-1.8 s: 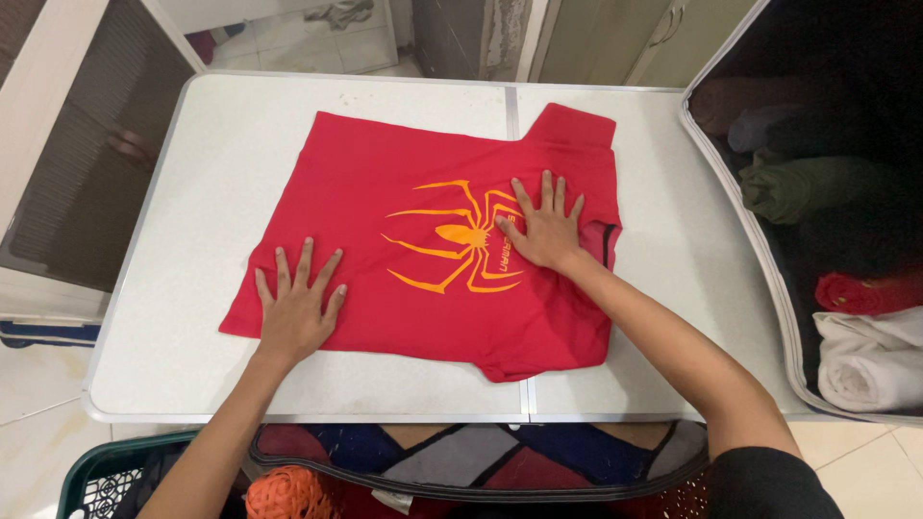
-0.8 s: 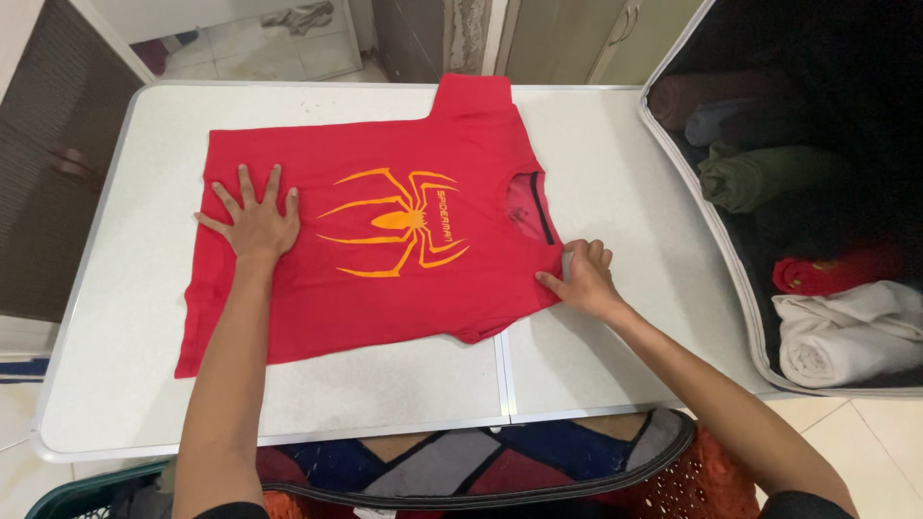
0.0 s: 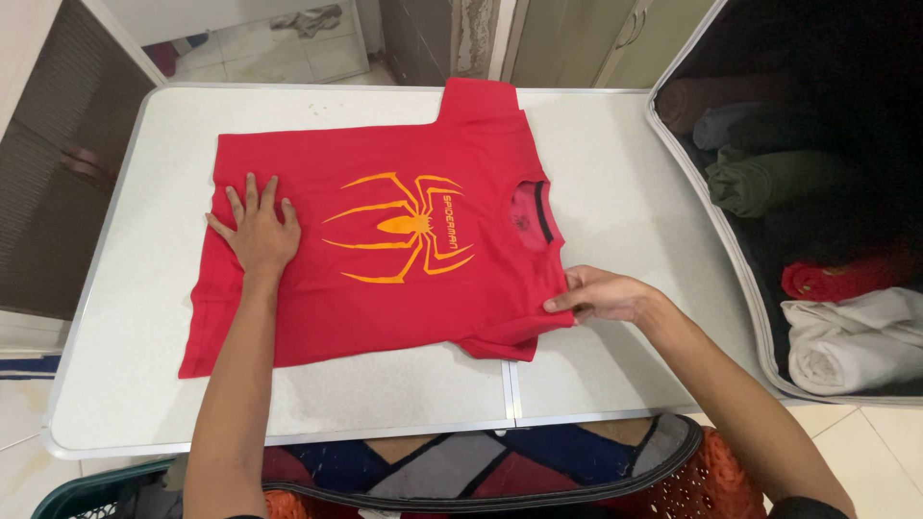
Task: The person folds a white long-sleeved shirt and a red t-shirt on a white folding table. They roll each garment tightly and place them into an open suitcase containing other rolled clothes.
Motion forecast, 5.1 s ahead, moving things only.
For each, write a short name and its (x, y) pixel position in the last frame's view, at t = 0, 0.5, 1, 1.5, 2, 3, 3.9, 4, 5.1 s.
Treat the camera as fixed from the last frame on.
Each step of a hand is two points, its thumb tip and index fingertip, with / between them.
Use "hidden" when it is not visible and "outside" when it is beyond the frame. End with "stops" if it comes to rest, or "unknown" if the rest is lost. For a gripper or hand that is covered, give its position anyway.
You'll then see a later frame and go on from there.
red t-shirt with yellow spider print: (387, 234) (383, 233) (388, 237) (385, 242) (387, 258) (390, 262) (429, 282) (429, 282) (425, 275)
left hand: (286, 204)/(271, 178) (287, 202)/(271, 176) (285, 200)/(270, 180) (292, 286)/(274, 251) (265, 329)/(237, 291) (227, 423)/(215, 390) (265, 406)/(258, 393) (267, 386)/(250, 381) (344, 438)/(336, 392)
right hand: (545, 304)/(539, 299) (540, 344)/(548, 343) (575, 335)/(610, 349) (492, 342)/(498, 274) (541, 398)/(523, 290) (539, 429)/(515, 388) (619, 397)/(597, 349) (612, 390)/(585, 358) (588, 325)/(566, 313)

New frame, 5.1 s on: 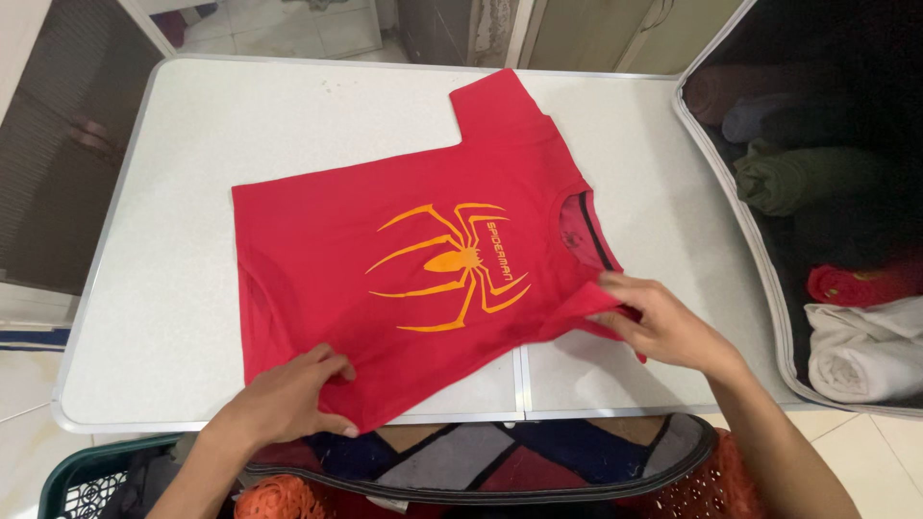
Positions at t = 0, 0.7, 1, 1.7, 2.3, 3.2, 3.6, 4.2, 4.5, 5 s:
red t-shirt with yellow spider print: (433, 267) (452, 329) (448, 299) (447, 277) (453, 275) (454, 285) (455, 293) (455, 288) (464, 284) (466, 283)
left hand: (348, 429)/(341, 382) (260, 403)/(257, 411) (252, 282)/(243, 292) (257, 251)/(243, 243) (453, 253)/(448, 217) (449, 263)/(446, 225) (462, 233)/(452, 216) (575, 178)/(568, 167) (587, 158)/(578, 151) (591, 184)/(579, 158)
right hand: (599, 324)/(577, 311) (639, 358)/(602, 349) (585, 181)/(577, 171) (553, 145)/(566, 124) (555, 286)/(589, 248) (614, 265)/(613, 249) (607, 278)/(614, 268) (616, 323)/(618, 321) (620, 331)/(623, 326) (646, 301)/(671, 321)

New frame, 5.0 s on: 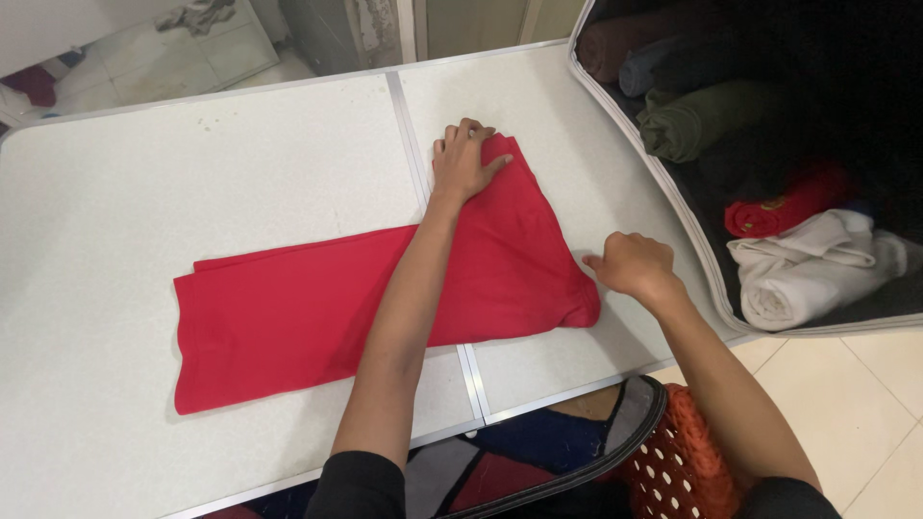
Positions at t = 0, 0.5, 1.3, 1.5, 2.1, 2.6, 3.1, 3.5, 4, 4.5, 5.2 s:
red t-shirt with yellow spider print: (407, 288) (425, 288) (422, 295) (418, 299) (421, 299) (418, 302) (418, 304) (415, 308) (409, 310) (399, 309) (401, 304)
left hand: (508, 159)/(490, 134) (495, 163)/(461, 145) (545, 195)/(537, 172) (553, 243)/(547, 194) (333, 267)/(327, 253) (245, 303)/(247, 295) (247, 328)/(250, 318) (246, 330)/(248, 320) (266, 338)/(266, 325) (327, 315)/(314, 276) (266, 303)/(257, 269)
right hand: (584, 264)/(611, 278) (568, 290)/(585, 279) (565, 222)/(593, 166) (568, 221)/(567, 203) (582, 205)/(570, 198) (596, 227)/(576, 217) (593, 258)/(587, 248) (588, 276)/(592, 274) (557, 340)/(557, 300) (470, 291)/(454, 249) (523, 236)/(529, 197)

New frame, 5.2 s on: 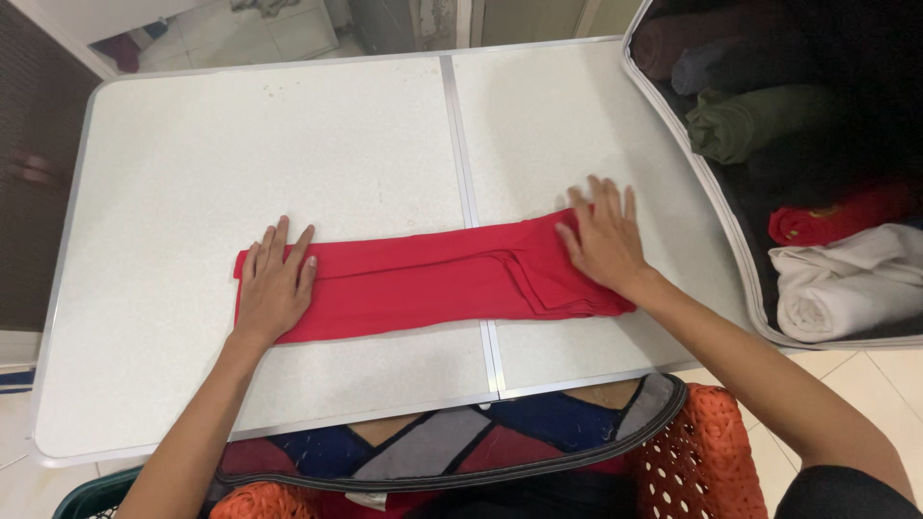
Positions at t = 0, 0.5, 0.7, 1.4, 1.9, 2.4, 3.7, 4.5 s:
red t-shirt with yellow spider print: (437, 278) (399, 264) (392, 263) (418, 228) (430, 223) (431, 215) (431, 208) (426, 207)
left hand: (314, 261)/(309, 228) (306, 211)/(271, 165) (398, 227)/(347, 205) (446, 187)/(452, 141) (467, 211)/(438, 163) (461, 253)/(462, 226) (429, 386)/(432, 369) (436, 366)/(443, 351)
right hand: (562, 227)/(573, 189) (527, 265)/(518, 229) (532, 270)/(496, 233) (521, 357)/(493, 303) (476, 387)/(466, 330) (491, 369)/(458, 326) (496, 350)/(491, 338) (492, 356)/(480, 339)

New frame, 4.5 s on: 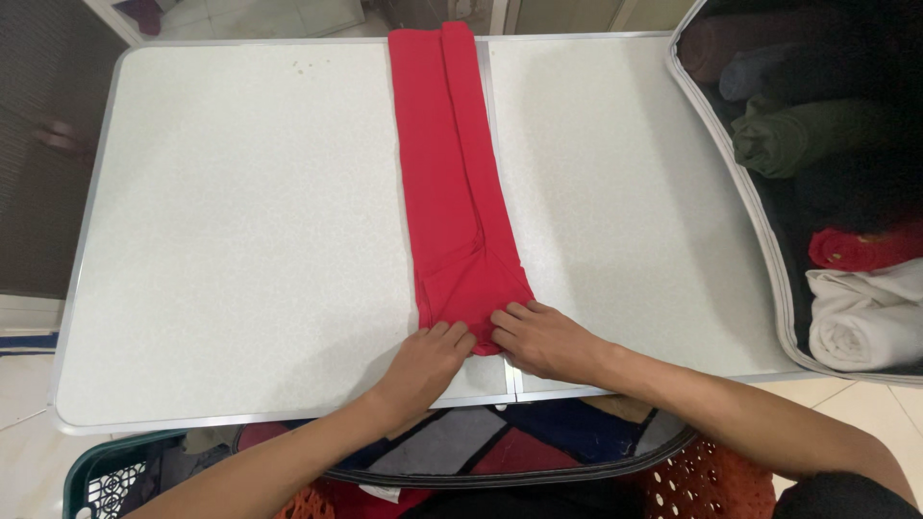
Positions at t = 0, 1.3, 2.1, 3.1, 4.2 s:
left hand: (455, 363)/(463, 348) (465, 341)/(467, 327) (464, 348)/(467, 325) (446, 326)/(453, 309) (471, 332)/(452, 305)
right hand: (513, 357)/(502, 339) (508, 344)/(496, 326) (513, 312)/(503, 313) (518, 326)/(503, 302) (511, 302)/(525, 283)

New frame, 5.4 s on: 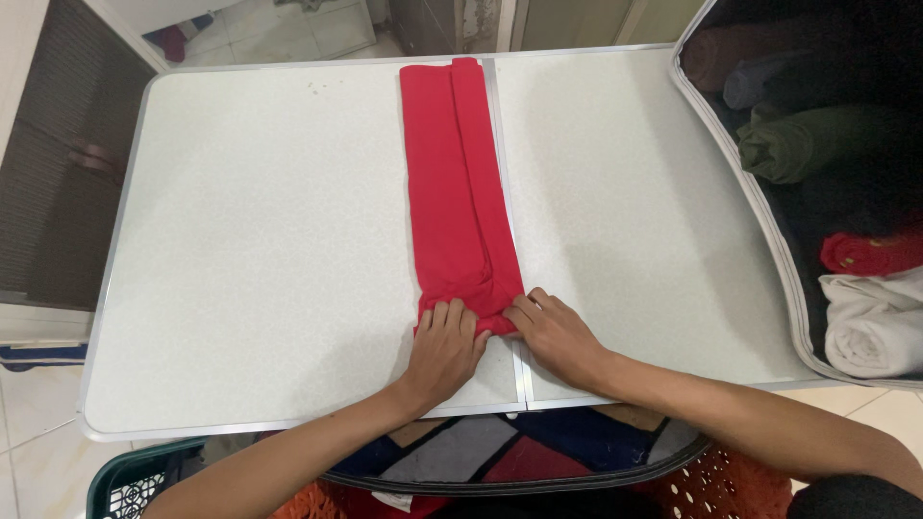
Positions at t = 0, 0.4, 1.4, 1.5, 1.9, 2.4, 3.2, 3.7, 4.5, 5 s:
left hand: (488, 334)/(472, 317) (489, 342)/(478, 312) (479, 344)/(485, 314) (493, 355)/(486, 321) (496, 350)/(486, 333) (494, 332)/(481, 323) (483, 330)/(477, 316) (476, 309)/(476, 296) (456, 321)/(474, 283) (485, 320)/(475, 292)
right hand: (512, 339)/(507, 310) (512, 325)/(510, 310) (511, 343)/(521, 322) (507, 345)/(518, 318) (504, 334)/(514, 325) (501, 348)/(511, 320) (514, 297)/(508, 298) (513, 326)/(528, 290) (520, 317)/(533, 284) (527, 298)/(529, 291)

